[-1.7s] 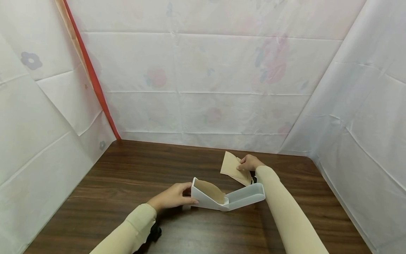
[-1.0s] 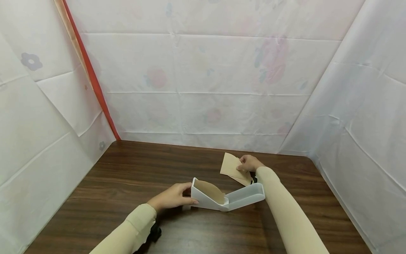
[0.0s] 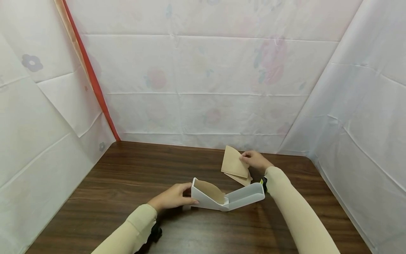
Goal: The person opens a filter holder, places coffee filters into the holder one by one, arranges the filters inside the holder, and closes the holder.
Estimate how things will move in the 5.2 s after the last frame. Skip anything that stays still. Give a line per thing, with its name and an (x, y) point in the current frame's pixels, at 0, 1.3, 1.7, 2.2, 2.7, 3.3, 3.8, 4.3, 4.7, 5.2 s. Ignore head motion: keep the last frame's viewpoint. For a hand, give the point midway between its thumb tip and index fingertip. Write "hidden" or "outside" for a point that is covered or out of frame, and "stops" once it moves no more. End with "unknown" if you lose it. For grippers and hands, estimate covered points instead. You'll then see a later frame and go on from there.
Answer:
brown paper coffee filter: (234, 163) (231, 159) (230, 159) (230, 163) (228, 166) (222, 174) (216, 181) (212, 187) (210, 189) (210, 190)
right hand: (235, 159) (236, 157) (236, 158) (236, 160) (234, 163) (227, 170) (221, 176) (217, 181) (214, 185) (213, 187)

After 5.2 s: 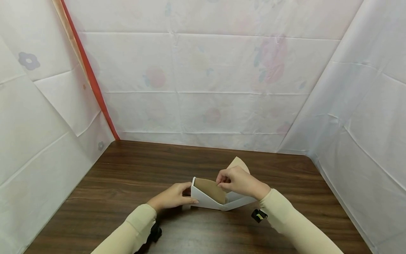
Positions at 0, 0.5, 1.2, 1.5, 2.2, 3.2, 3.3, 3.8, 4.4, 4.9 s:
right hand: (213, 187) (212, 190) (212, 190) (212, 189) (221, 177) (234, 170) (235, 170) (237, 170) stops

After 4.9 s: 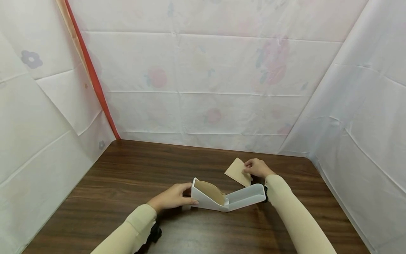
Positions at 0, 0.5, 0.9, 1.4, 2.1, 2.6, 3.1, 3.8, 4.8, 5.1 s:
right hand: (239, 169) (240, 171) (241, 171) (242, 171) (240, 173) (239, 174) (241, 170) (241, 166) (243, 159) (243, 158)

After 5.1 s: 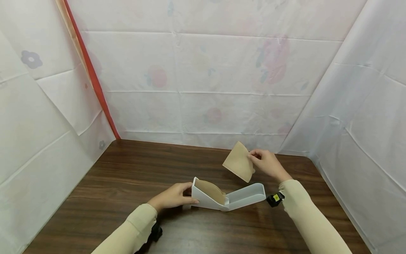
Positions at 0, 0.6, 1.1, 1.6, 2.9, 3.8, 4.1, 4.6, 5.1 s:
brown paper coffee filter: (239, 162) (236, 162) (232, 163) (228, 168) (215, 184) (213, 189) (212, 191) stops
right hand: (243, 157) (241, 156) (237, 156) (233, 162) (217, 176) (213, 184) (212, 188) (211, 191) (210, 192)

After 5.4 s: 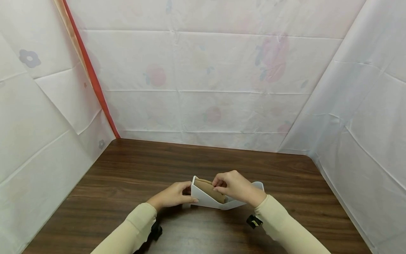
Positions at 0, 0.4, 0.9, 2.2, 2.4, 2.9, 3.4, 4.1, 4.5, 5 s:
right hand: (208, 190) (210, 189) (214, 185) (245, 187) (248, 189) (254, 190) (253, 192) (245, 187) (239, 186) (228, 183)

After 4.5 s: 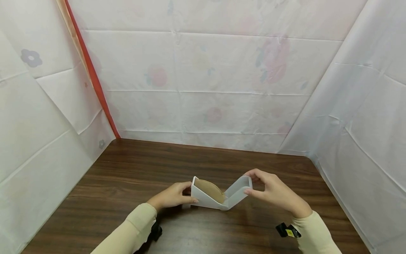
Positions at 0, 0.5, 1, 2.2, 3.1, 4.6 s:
right hand: (239, 186) (228, 183) (218, 182) (196, 184) (190, 186) (204, 188)

